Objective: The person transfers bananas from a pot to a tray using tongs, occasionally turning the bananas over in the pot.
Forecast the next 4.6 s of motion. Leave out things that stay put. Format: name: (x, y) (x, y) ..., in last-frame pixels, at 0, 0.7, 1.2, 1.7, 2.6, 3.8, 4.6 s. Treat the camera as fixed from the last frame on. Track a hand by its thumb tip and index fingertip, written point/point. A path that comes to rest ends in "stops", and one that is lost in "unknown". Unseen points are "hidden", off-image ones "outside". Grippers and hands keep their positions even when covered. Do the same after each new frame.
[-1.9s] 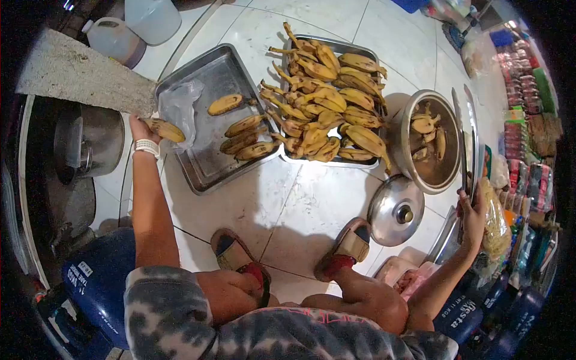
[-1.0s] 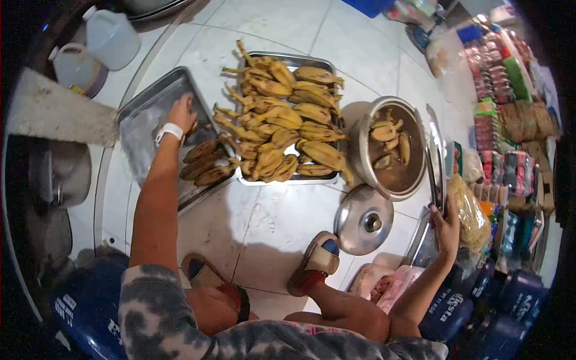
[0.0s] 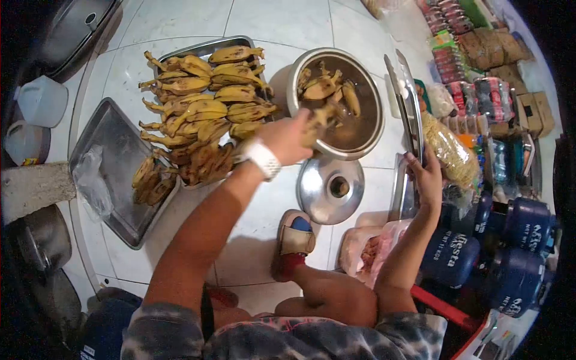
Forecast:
metal tongs: (408, 110) (419, 116) (395, 99) (421, 94) (438, 109) (390, 73) (242, 130)
rectangular metal tray: (121, 173) (121, 173) (121, 173) (121, 173) (121, 173) (121, 173) (101, 166)
clear plastic bag: (91, 180) (91, 180) (91, 180) (91, 180) (91, 180) (91, 180) (67, 167)
yellow banana: (317, 121) (310, 98) hidden hidden hidden hidden hidden
yellow banana: (324, 117) (322, 95) hidden hidden hidden hidden hidden
small bunch of bananas: (153, 183) (153, 183) (156, 177) (143, 187) (188, 134) (338, 92) (338, 92)
left hand: (307, 152)/(303, 116) (328, 120)/(333, 111) (153, 198)/(141, 169) (157, 194)/(130, 179) (213, 165)/(192, 109) (138, 244)/(145, 251) (107, 238)/(108, 236)
right hand: (409, 156)/(416, 139) (414, 162)/(421, 147) (398, 157)/(407, 135) (416, 141)/(427, 118) (431, 133)/(436, 121) (389, 104)/(395, 89) (236, 165)/(241, 153)

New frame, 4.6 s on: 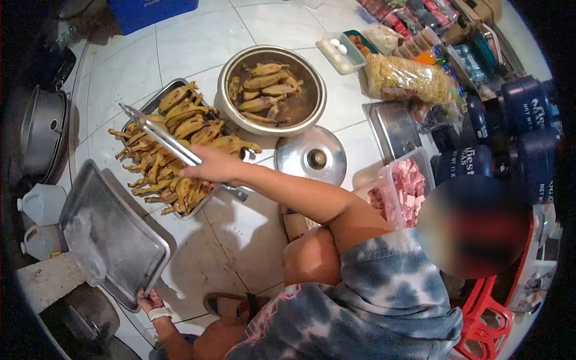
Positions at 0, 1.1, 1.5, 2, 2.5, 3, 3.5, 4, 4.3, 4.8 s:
metal tongs: (177, 149) (325, 97) (411, 138) (437, 136) (418, 136) (404, 118) (320, 45) (305, 61) (316, 74) (312, 92)
rectangular metal tray: (114, 234) (213, 82) (396, 94) (422, 123) (407, 117) (390, 109) (373, 122) stops
clear plastic bag: (87, 245) (219, 13) (411, 86) (432, 109) (418, 115) (403, 108) hidden hidden hidden hidden
left hand: (141, 289)/(142, 288) (131, 167)/(149, 147) (111, 183)/(118, 176) (120, 182)/(123, 179) (145, 138)/(146, 140) (288, 295)/(287, 298) (221, 345)/(220, 346) (95, 216)/(90, 205) (165, 27)/(169, 22) (127, 65)/(131, 60)
right hand: (182, 174)/(187, 166) (296, 135)/(300, 116) (401, 134)/(412, 131) (422, 126)/(423, 133) (425, 133)/(422, 135) (402, 130)/(404, 128) (332, 64)/(334, 55) (320, 76)/(321, 70) (352, 91)/(349, 76) (334, 94)/(330, 90)

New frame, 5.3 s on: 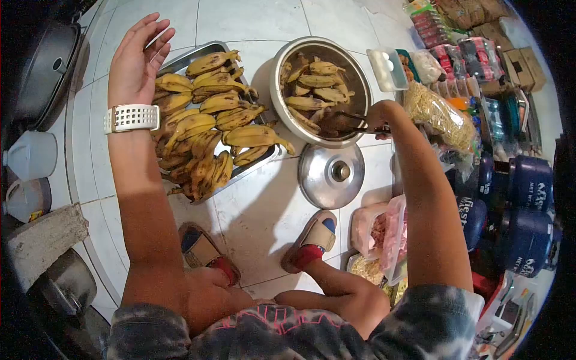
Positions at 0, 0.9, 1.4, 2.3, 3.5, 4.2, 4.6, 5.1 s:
metal tongs: (356, 123) (391, 138) (402, 134) (200, 118) (359, 120) (353, 124) (364, 131) (389, 134)
yellow banana: (331, 124) (359, 112) (367, 95) (155, 101) hidden hidden hidden hidden
yellow banana: hidden hidden hidden hidden hidden hidden (336, 127) (349, 116)
right hand: (368, 132)/(377, 135) (409, 157)/(414, 163) (416, 160)/(415, 161) (193, 119)/(203, 124) (392, 113)/(387, 116) (357, 130)/(367, 131) (364, 127)/(375, 135) (409, 139)/(405, 135)

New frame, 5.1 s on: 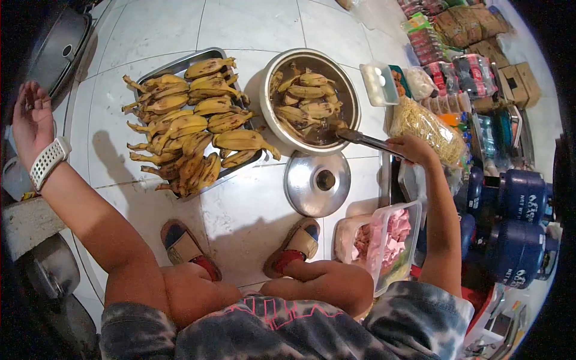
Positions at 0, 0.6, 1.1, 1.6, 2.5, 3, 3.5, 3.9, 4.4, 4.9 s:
metal tongs: (372, 142) (354, 116) (197, 172) (163, 173) (349, 121) (353, 123) (339, 118) (355, 114) (378, 117) (237, 135)
yellow banana: (335, 125) (298, 83) (168, 104) stops
yellow banana: hidden hidden hidden hidden hidden hidden hidden (335, 112) (348, 113) (194, 92)
right hand: (391, 146)/(388, 144) (399, 131)/(393, 126) (200, 163)/(196, 165) (153, 175)/(157, 165) (383, 122)/(383, 121) (372, 128)/(371, 128) (343, 124)/(348, 123) (364, 122)/(367, 124) (400, 145)/(402, 137) (247, 131)/(240, 137)

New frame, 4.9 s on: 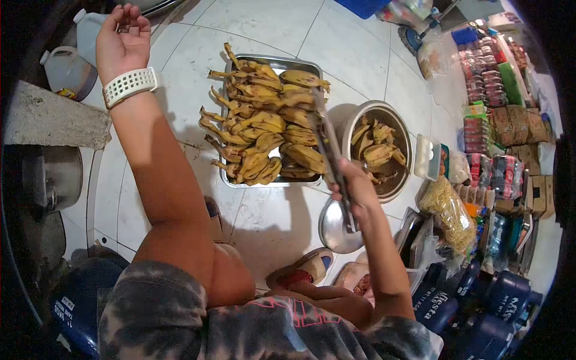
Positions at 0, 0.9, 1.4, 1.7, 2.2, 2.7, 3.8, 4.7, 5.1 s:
metal tongs: (334, 159) (365, 148) (415, 191) (414, 189) (402, 195) (389, 203) (403, 210) (353, 98) (330, 99)
yellow banana: (299, 99) (264, 89) stops
yellow banana: hidden hidden hidden hidden hidden (366, 182) (398, 171) (305, 80) (302, 79)
left hand: (119, 15)/(120, 12) (99, 47)/(100, 46) (109, 26)/(111, 23) (134, 4)/(134, 1) outside outside (101, 29)/(104, 27) (108, 32)/(111, 30) (109, 44)/(111, 44)
right hand: (344, 160)/(334, 161) (382, 182)/(380, 167) (430, 208)/(425, 203) (430, 203)/(425, 201) (410, 211)/(409, 204) (391, 216)/(393, 211) (402, 227)/(407, 223) (355, 106)/(360, 99) (346, 110)/(341, 95)

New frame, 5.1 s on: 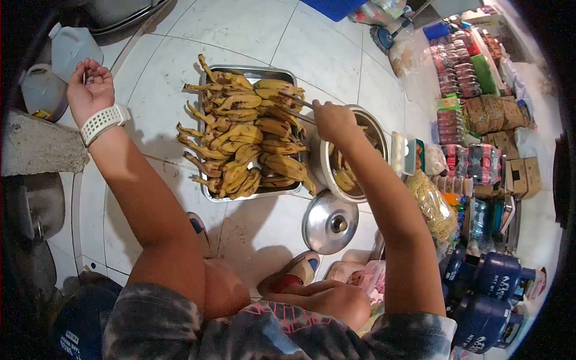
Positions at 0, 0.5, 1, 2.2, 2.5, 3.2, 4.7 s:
metal tongs: (308, 111) (382, 168) (390, 193) (395, 182) (380, 173) (397, 201) (373, 162)
left hand: (83, 66)/(84, 65) (92, 63)/(93, 61) (87, 56)/(89, 54) (104, 41)/(106, 38) (119, 31)/(119, 29) (106, 39)/(108, 37) (150, 24)/(151, 23)
right hand: (324, 121)/(318, 106) (380, 188)/(387, 176) (398, 216)/(402, 208) (410, 196)/(405, 188) (392, 193)/(387, 177) (406, 216)/(402, 207) (378, 166)/(376, 176)

